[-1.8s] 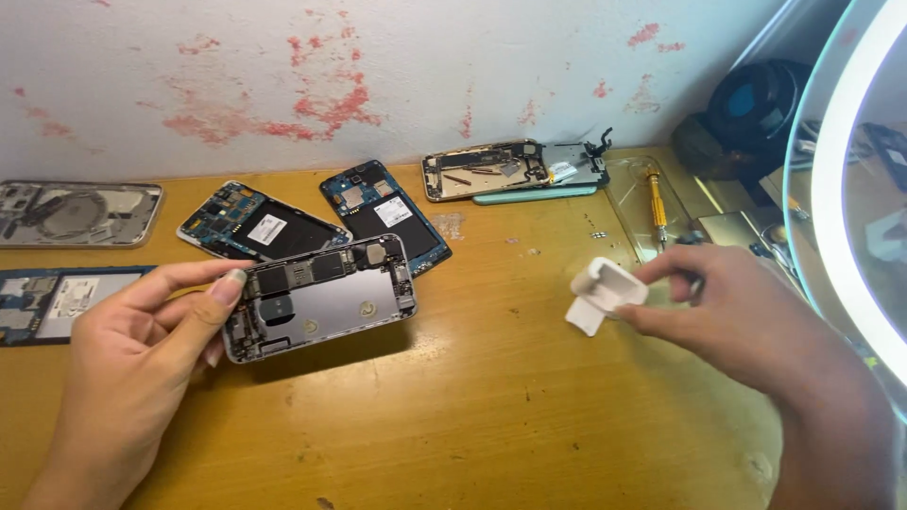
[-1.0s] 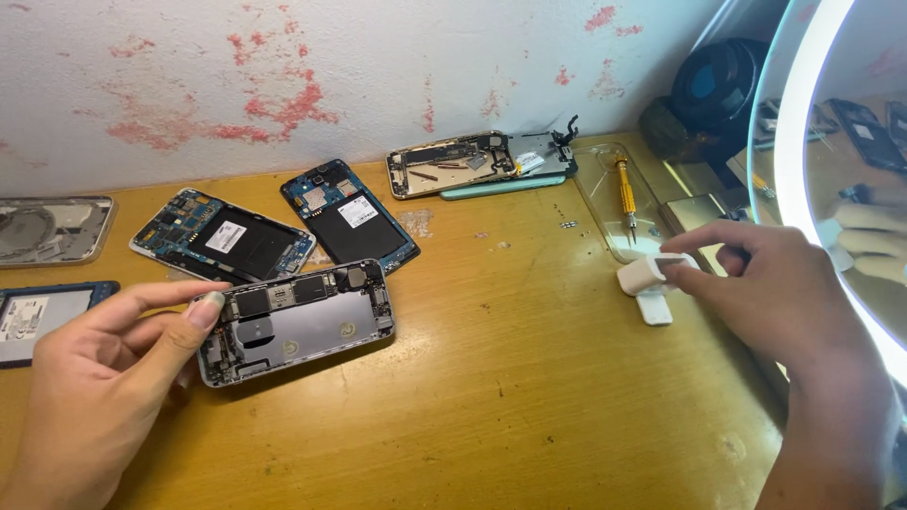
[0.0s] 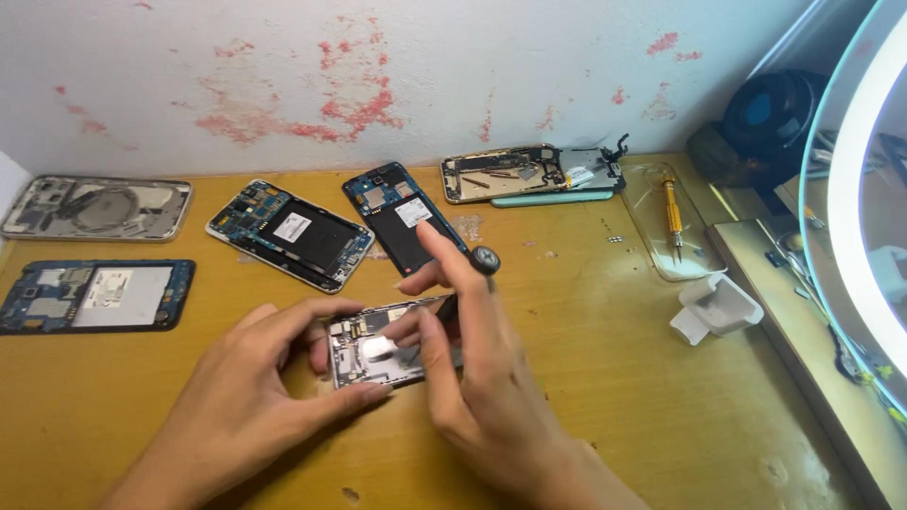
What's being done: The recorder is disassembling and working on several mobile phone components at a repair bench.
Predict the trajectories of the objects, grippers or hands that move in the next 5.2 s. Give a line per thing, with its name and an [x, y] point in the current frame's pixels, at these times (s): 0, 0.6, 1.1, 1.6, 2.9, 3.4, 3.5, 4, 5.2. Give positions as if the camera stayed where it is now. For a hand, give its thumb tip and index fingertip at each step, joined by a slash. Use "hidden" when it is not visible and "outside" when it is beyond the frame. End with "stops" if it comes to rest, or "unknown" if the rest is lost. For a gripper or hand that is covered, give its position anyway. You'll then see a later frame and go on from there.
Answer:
open silver phone chassis: [401, 343] [436, 334] [448, 333] [451, 332] [452, 321] stops
black precision screwdriver: [456, 295] [430, 314] [421, 330] [409, 337] [402, 337] [428, 311] [436, 306] [422, 314] [403, 339]
left hand: [371, 393]/[352, 309] [375, 389]/[356, 310] [375, 389]/[361, 302] [375, 388]/[363, 304] [378, 386]/[362, 318] [380, 383]/[377, 344] [378, 378]/[373, 351] [361, 356]/[351, 344] [363, 360]/[353, 351]
right hand: [426, 324]/[426, 237] [402, 331]/[451, 241] [385, 351]/[419, 282] [377, 354]/[404, 290] [405, 344]/[403, 276] [411, 328]/[445, 244] [414, 324]/[458, 236] [402, 332]/[433, 248] [376, 349]/[397, 291]

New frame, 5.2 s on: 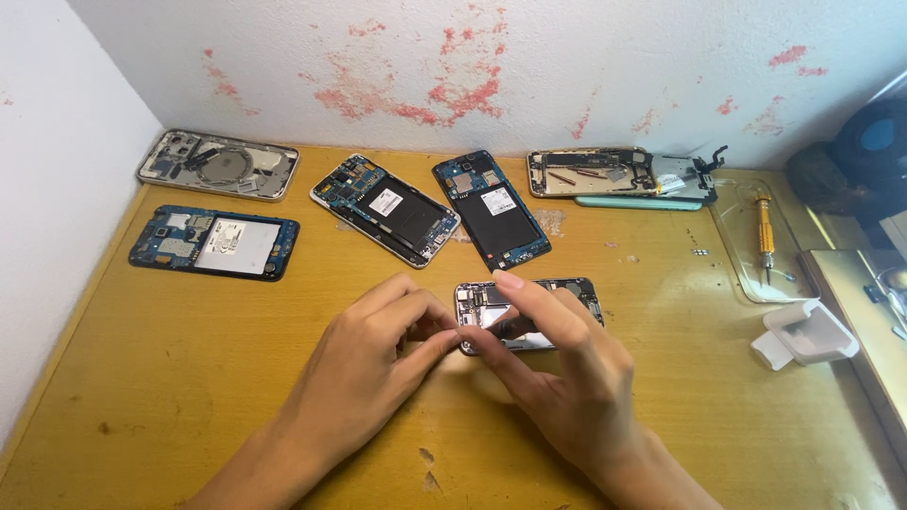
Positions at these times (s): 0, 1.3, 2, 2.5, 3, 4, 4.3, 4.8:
black precision screwdriver: [507, 324] [509, 320] [519, 321] [523, 319] [529, 310] [523, 311] [521, 316] [504, 322]
right hand: [472, 330]/[516, 278] [482, 328]/[511, 271] [493, 330]/[521, 267] [493, 331]/[521, 268] [499, 315]/[558, 242] [495, 313]/[545, 238] [487, 322]/[537, 251] [470, 331]/[514, 263]

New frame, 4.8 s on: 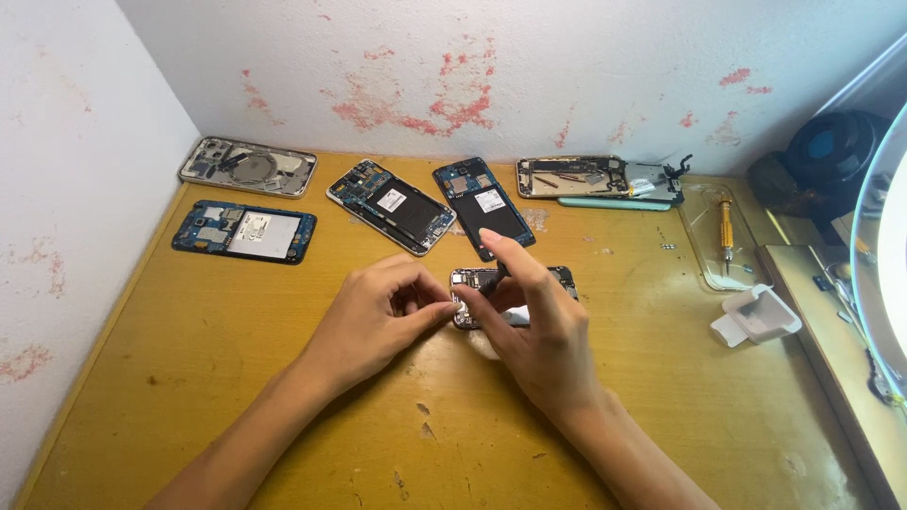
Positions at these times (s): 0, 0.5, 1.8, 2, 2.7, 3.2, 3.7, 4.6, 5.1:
black precision screwdriver: [490, 283] [487, 282] [501, 278] [513, 273] [527, 261] [657, 218] [752, 215] [791, 216] [765, 216]
left hand: [452, 311]/[439, 304] [449, 309]/[447, 301] [452, 316]/[442, 308] [452, 317]/[443, 309] [456, 323]/[453, 313] [481, 323]/[480, 314] [605, 261]/[596, 252] [610, 259]/[604, 251] [614, 260]/[608, 249]
right hand: [463, 293]/[497, 232] [466, 298]/[480, 236] [481, 291]/[510, 223] [486, 280]/[531, 215] [503, 266]/[556, 202] [636, 208]/[705, 168] [737, 199]/[819, 170] [773, 200]/[867, 183] [744, 199]/[830, 178]

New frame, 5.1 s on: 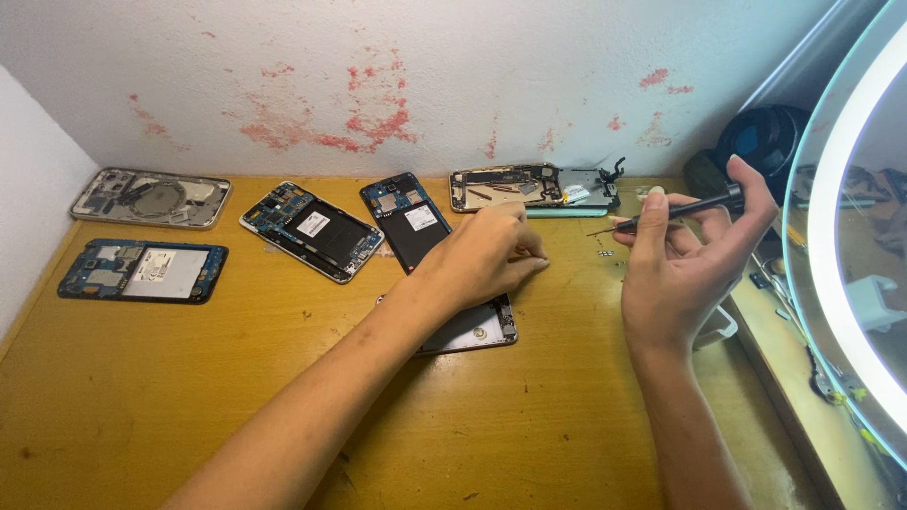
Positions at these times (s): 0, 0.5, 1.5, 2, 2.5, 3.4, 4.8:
open silver phone chassis: [453, 326] [441, 320] stops
black precision screwdriver: [677, 211] [492, 254] [473, 250] [442, 259] [445, 263] [447, 262] [485, 253]
left hand: [543, 265]/[537, 254] [376, 330]/[368, 293] [390, 368]/[371, 295] [390, 367]/[372, 294] [390, 367]/[373, 293] [394, 370]/[371, 290] [373, 340]/[358, 331]
right hand: [658, 196]/[732, 170] [466, 255]/[526, 189] [453, 247]/[486, 193] [435, 240]/[448, 193] [458, 242]/[444, 192] [450, 245]/[451, 190] [468, 248]/[490, 191]

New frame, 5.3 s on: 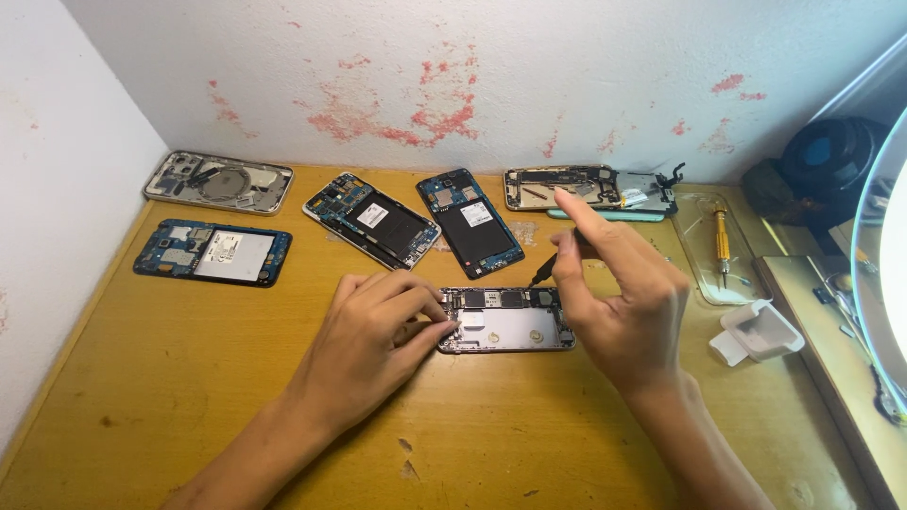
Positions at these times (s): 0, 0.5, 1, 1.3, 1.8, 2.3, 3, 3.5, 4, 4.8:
black precision screwdriver: [553, 261] [554, 259] [558, 260] [552, 262] [565, 253] [519, 282] [576, 260] [578, 259] [576, 260] [562, 269]
right hand: [565, 234]/[565, 190] [552, 238]/[555, 187] [576, 237]/[574, 185] [559, 241]/[561, 188] [542, 252]/[573, 189] [501, 283]/[538, 218] [555, 251]/[574, 203] [555, 251]/[574, 201] [556, 251]/[574, 208] [567, 247]/[568, 200]

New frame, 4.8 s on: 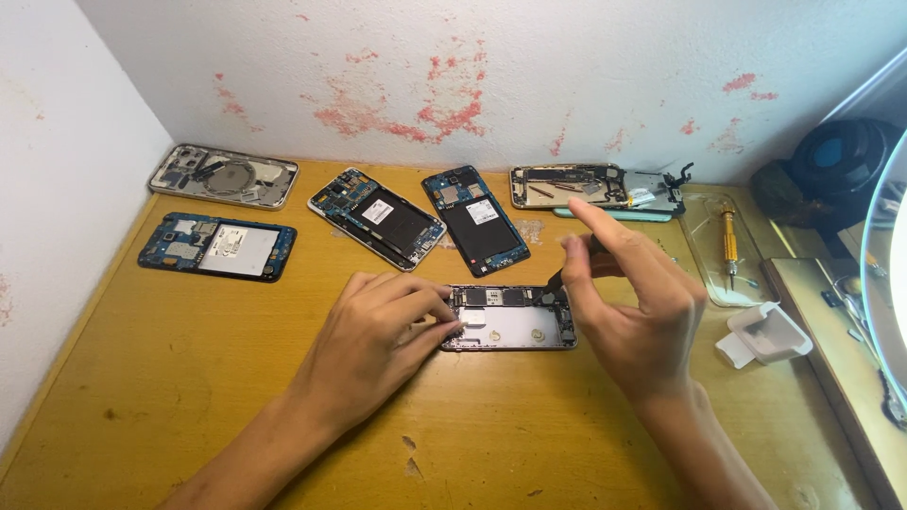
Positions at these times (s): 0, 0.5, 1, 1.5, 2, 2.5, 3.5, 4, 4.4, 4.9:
black precision screwdriver: [570, 266] [569, 267] [579, 257] [533, 283] [543, 277] [584, 253] [567, 254] stops
left hand: [456, 334]/[441, 325] [453, 332]/[447, 321] [457, 334]/[444, 325] [462, 349]/[450, 332] [462, 342]/[452, 328] [444, 315]/[451, 300] [432, 301]/[438, 287] [430, 299]/[440, 290] [434, 302]/[445, 294] [440, 307]/[451, 298]
right hand: [575, 243]/[577, 196] [575, 242]/[578, 194] [544, 266]/[574, 198] [505, 285]/[552, 220] [516, 281]/[561, 220] [558, 248]/[599, 195] [540, 258]/[564, 200] [544, 260]/[570, 198] [551, 261]/[571, 195] [553, 259]/[569, 197]

